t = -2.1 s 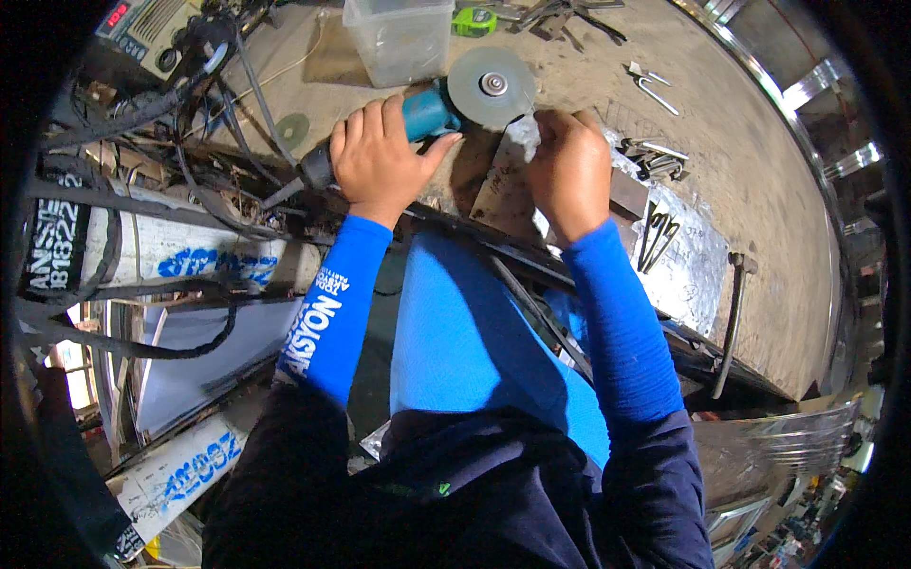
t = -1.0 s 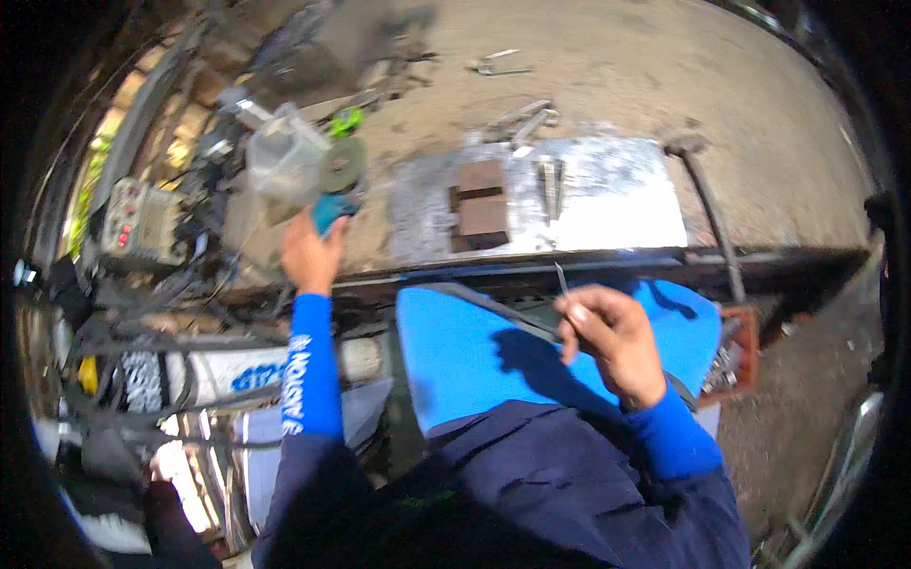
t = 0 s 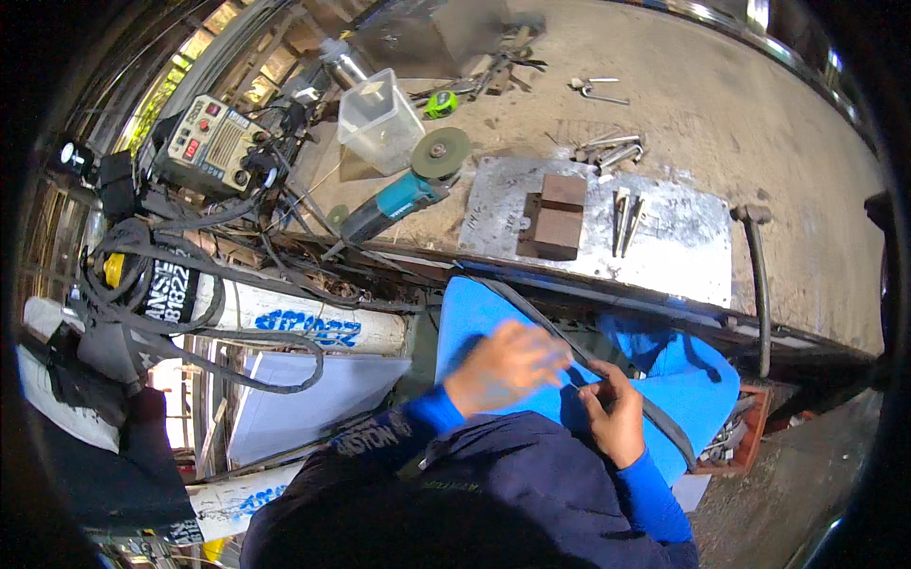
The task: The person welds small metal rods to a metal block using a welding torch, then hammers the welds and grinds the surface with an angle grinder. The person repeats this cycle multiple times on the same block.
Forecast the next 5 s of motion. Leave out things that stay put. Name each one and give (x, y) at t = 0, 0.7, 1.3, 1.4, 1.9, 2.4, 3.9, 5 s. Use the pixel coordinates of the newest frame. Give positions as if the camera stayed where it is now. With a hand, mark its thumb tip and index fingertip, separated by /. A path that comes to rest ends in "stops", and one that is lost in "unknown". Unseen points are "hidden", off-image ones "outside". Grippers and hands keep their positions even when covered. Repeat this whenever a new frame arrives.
thin tungsten electrode: (581, 373) (439, 241) (421, 212) (429, 214) (466, 208) (459, 211) hidden hidden
black TIG welding torch with pink nozzle: hidden (697, 481) (799, 436) (791, 387) (483, 214) (474, 221) (488, 233) (482, 238)
left hand: (548, 370)/(552, 353) (452, 252)/(446, 242) (430, 217)/(425, 212) (440, 217)/(434, 214) (460, 221)/(454, 217) (458, 220)/(452, 216) (482, 167)/(461, 161) (478, 178)/(458, 172)
right hand: (584, 394)/(589, 367) (701, 467)/(686, 473) (789, 444)/(790, 422) (769, 401)/(780, 372) (515, 265)/(518, 223) (499, 260)/(507, 223) (498, 255)/(513, 242) (497, 263)/(508, 246)

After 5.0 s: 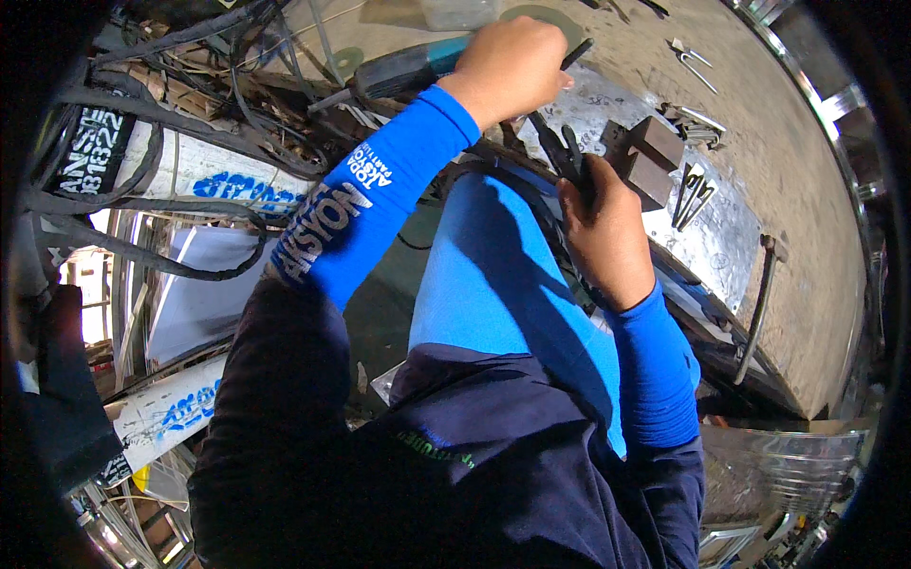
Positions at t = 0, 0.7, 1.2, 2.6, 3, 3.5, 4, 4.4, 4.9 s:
black TIG welding torch with pink nozzle: (555, 148) (535, 147) (531, 144) (631, 457) (610, 444) (653, 433) (660, 423) (659, 425) (603, 459)
small V-shaped metal rod piece: (686, 192) (686, 192) (686, 192) (686, 192) (686, 192) (665, 189) (711, 206) (663, 159) (603, 153)
left hand: (567, 80)/(542, 63) (523, 87)/(497, 73) (529, 95)/(490, 86) (467, 249)/(455, 229) (535, 258)/(551, 252) (686, 176)/(689, 191) (709, 204)/(720, 207) (648, 154)/(656, 145) (577, 136)/(577, 128)
right hand: (566, 184)/(581, 170) (554, 194)/(566, 178) (550, 200)/(563, 181) (642, 451)/(637, 448) (625, 422)/(617, 413) (661, 426)/(671, 425) (666, 414)/(674, 408) (665, 418)/(672, 415) (608, 432)/(592, 425)

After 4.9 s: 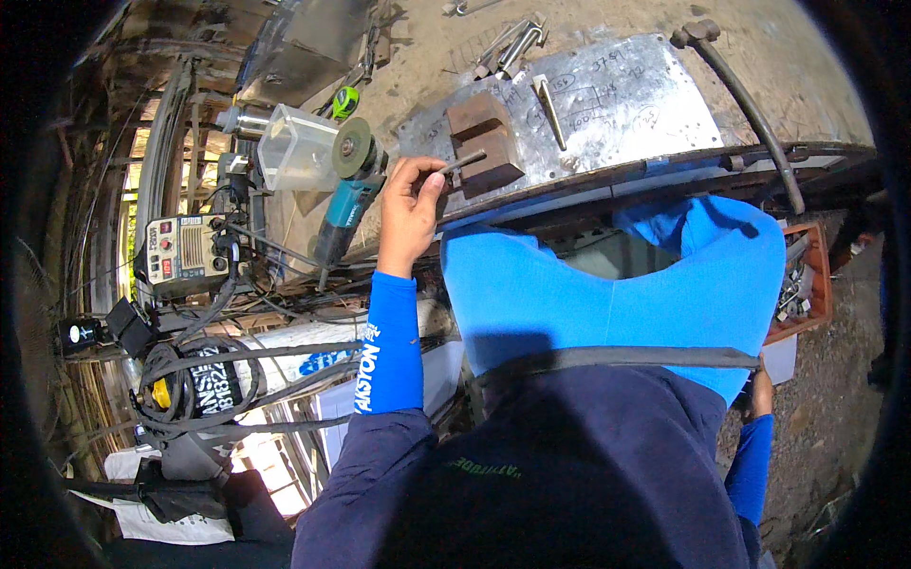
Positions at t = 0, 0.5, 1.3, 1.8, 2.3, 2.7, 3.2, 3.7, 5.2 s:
black TIG welding torch with pink nozzle: (756, 367) (755, 345) (734, 125) (582, 166) (546, 175) (544, 176) (550, 172) stops
small V-shaped metal rod piece: (461, 162) (435, 175) (446, 175) stops
left hand: (421, 184)/(421, 175) (430, 190)/(427, 178) stops
right hand: (744, 337)/(727, 341) (763, 327)/(752, 319) (754, 181)/(766, 131) (617, 216)/(614, 154) (590, 219)/(580, 159) (590, 220)/(576, 162) (593, 219)/(584, 158) stops

